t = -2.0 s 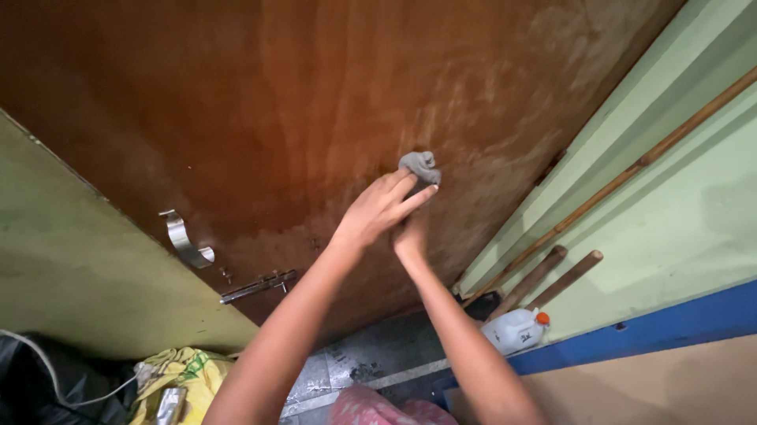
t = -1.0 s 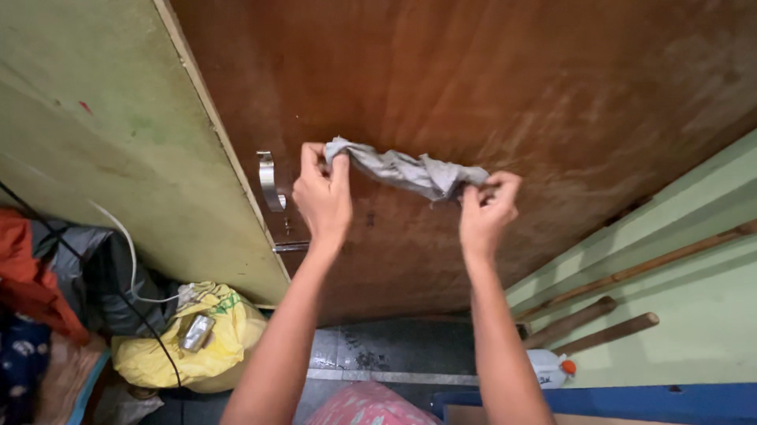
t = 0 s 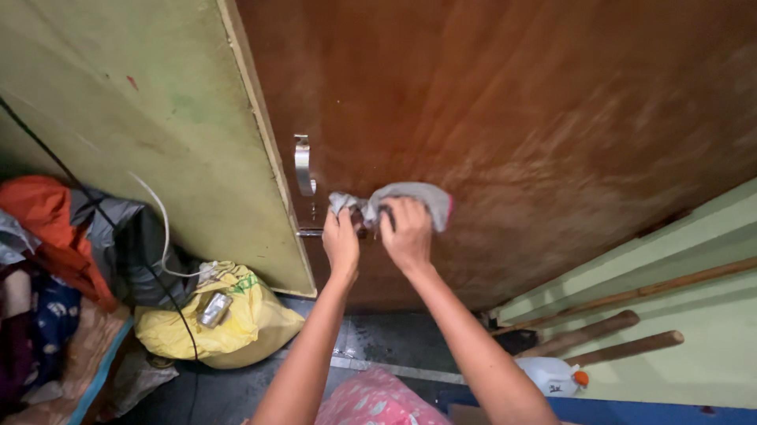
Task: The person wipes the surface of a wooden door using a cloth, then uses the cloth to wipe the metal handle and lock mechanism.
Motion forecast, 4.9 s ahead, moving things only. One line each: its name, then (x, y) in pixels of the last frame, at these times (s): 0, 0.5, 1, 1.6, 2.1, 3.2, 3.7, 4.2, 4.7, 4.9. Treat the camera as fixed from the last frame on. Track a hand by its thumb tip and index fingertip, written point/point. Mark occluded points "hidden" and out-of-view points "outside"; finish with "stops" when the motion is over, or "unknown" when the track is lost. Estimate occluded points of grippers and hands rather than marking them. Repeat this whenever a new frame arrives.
grey cloth with pink trim: (396, 197) (367, 202) (339, 201) (340, 226) (337, 212) (341, 214) (322, 175) (288, 164) (300, 175) (305, 196)
left hand: (342, 208)/(348, 201) (315, 215)/(320, 201) (275, 218)/(278, 206) (314, 235)/(296, 225) (308, 221)/(289, 205) (323, 224)/(308, 214) (301, 203)/(287, 189) (270, 174)/(260, 159) (290, 186)/(285, 172) (292, 205)/(284, 187)
right hand: (382, 214)/(384, 203) (361, 213)/(356, 205) (366, 202)/(360, 197) (354, 234)/(349, 230) (353, 227)/(342, 222) (363, 221)/(352, 213) (332, 186)/(316, 169) (317, 166)/(310, 156) (327, 177)/(312, 156) (324, 201)/(316, 179)

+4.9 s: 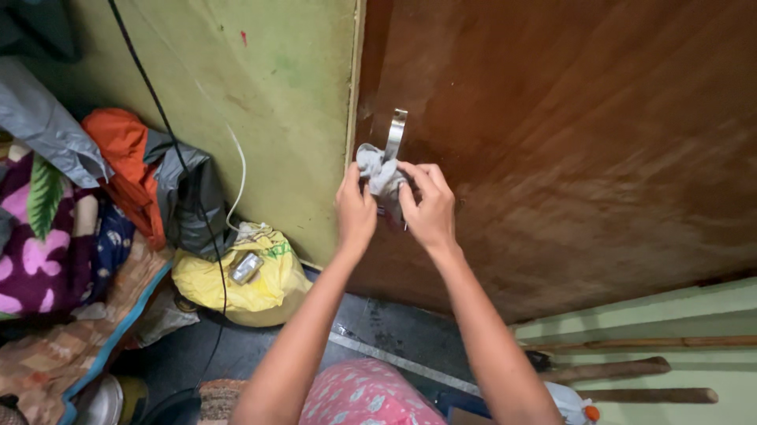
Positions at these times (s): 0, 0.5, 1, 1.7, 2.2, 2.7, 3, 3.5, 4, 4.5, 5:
grey cloth with pink trim: (383, 177) (439, 167) (394, 130) (394, 139) (394, 141) (395, 152) (397, 140) (403, 160) (412, 174) (413, 174) (408, 168)
left hand: (367, 183)/(363, 164) (414, 168)/(401, 143) (389, 149)/(383, 124) (390, 150)/(382, 129) (391, 150)/(383, 130) (391, 153)/(382, 131) (391, 151)/(383, 143) (392, 161)/(385, 154) stops
right hand: (403, 185)/(401, 163) (421, 169)/(431, 144) (397, 139)/(388, 117) (397, 150)/(387, 121) (393, 149)/(387, 121) (389, 154)/(388, 125) (395, 143)/(390, 112) (401, 161)/(397, 137) (412, 170)/(403, 146) (414, 172)/(409, 151) (412, 163)/(409, 144)

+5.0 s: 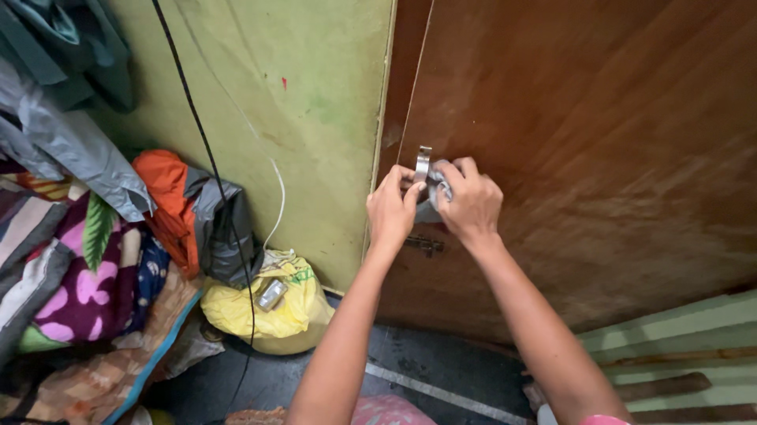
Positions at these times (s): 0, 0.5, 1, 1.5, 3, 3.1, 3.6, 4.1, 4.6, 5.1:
grey cloth with pink trim: (436, 188) (429, 180) (426, 189) (429, 189) (426, 203) (425, 201) (433, 201) (427, 210) (419, 239) (411, 239)
left hand: (421, 184)/(410, 180) (419, 183)/(410, 178) (419, 189)/(407, 185) (419, 187)/(410, 183) (419, 200)/(411, 189) stops
right hand: (440, 183)/(437, 166) (430, 184)/(423, 158) (427, 190)/(423, 165) (426, 190)/(420, 160) (431, 202)/(425, 173) (429, 200)/(423, 172) (437, 199)/(437, 170) (429, 204)/(430, 187) (428, 225)/(428, 208) (420, 235)/(423, 211)

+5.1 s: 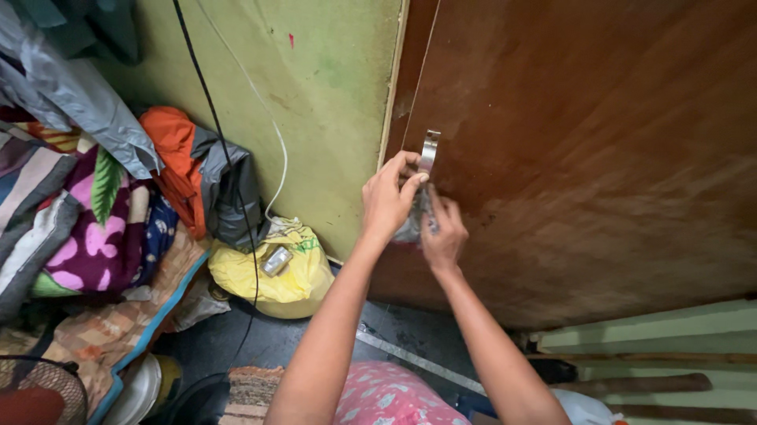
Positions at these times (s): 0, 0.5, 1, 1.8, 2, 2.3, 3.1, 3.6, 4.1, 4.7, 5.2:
grey cloth with pink trim: (416, 216) (455, 165) (446, 170) (438, 198) (435, 192) (510, 142) (396, 192) (387, 185) (414, 188) (410, 161) (415, 205)
left hand: (423, 175)/(416, 159) (423, 173)/(417, 167) (422, 174)/(415, 167) (423, 174)/(413, 167) (421, 175)/(411, 171) (423, 172)/(411, 167) (405, 207)/(400, 187) (396, 191)/(394, 174) (389, 187)/(381, 182) (420, 179)/(408, 166) (415, 216)/(403, 203)
right hand: (426, 213)/(431, 188) (459, 173)/(475, 152) (445, 166)/(447, 148) (439, 166)/(444, 159) (440, 158)/(434, 151) (543, 132)/(558, 133) (411, 199)/(416, 182) (433, 204)/(434, 188) (460, 184)/(459, 178) (427, 182)/(442, 158) (450, 209)/(452, 204)

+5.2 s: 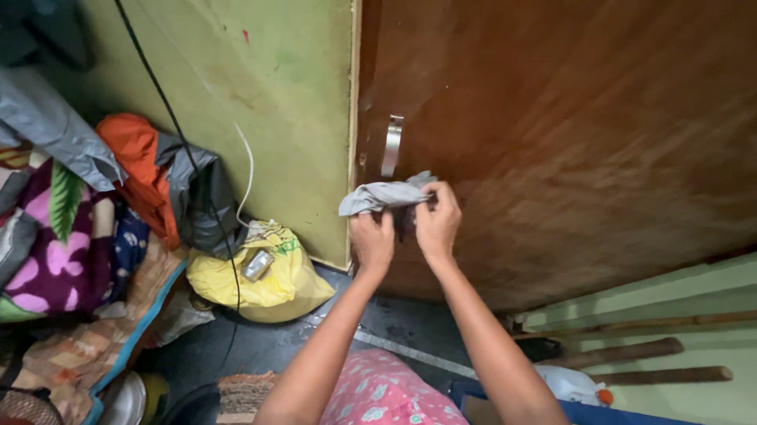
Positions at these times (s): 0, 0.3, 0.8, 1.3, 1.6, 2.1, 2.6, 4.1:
grey cloth with pink trim: (388, 197) (432, 176) (443, 198) (446, 195) (450, 189) (491, 160) (509, 193) (657, 133)
left hand: (389, 209)/(377, 196) (429, 196)/(429, 176) (434, 221)/(442, 195) (440, 226)/(447, 195) (448, 215)/(455, 187) (488, 183)/(500, 151) (505, 202)/(523, 185) (626, 148)/(645, 134)
right hand: (422, 198)/(424, 193) (454, 189)/(458, 175) (455, 213)/(464, 196) (462, 208)/(467, 187) (461, 206)/(471, 186) (515, 160)/(541, 154) (523, 193)/(529, 184) (626, 151)/(642, 144)

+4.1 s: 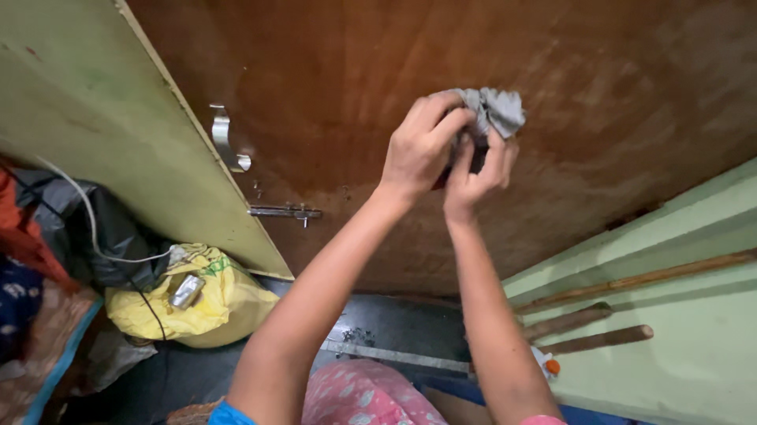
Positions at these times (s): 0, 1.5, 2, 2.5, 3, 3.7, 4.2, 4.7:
grey cloth with pink trim: (485, 116) (535, 99) (457, 165) (409, 185) (391, 173) (372, 187) (362, 219) (314, 187)
left hand: (454, 135)/(464, 119) (509, 123)/(522, 105) (439, 185)/(448, 170) (388, 201)/(393, 193) (369, 191)/(371, 180) (363, 212)/(365, 201) (352, 244)/(357, 233) (308, 211)/(301, 197)
right hand: (467, 136)/(483, 127) (515, 121)/(536, 113) (457, 183)/(464, 166) (406, 201)/(412, 184) (395, 187)/(397, 177) (377, 202)/(374, 192) (365, 235)/(364, 224) (312, 208)/(308, 189)

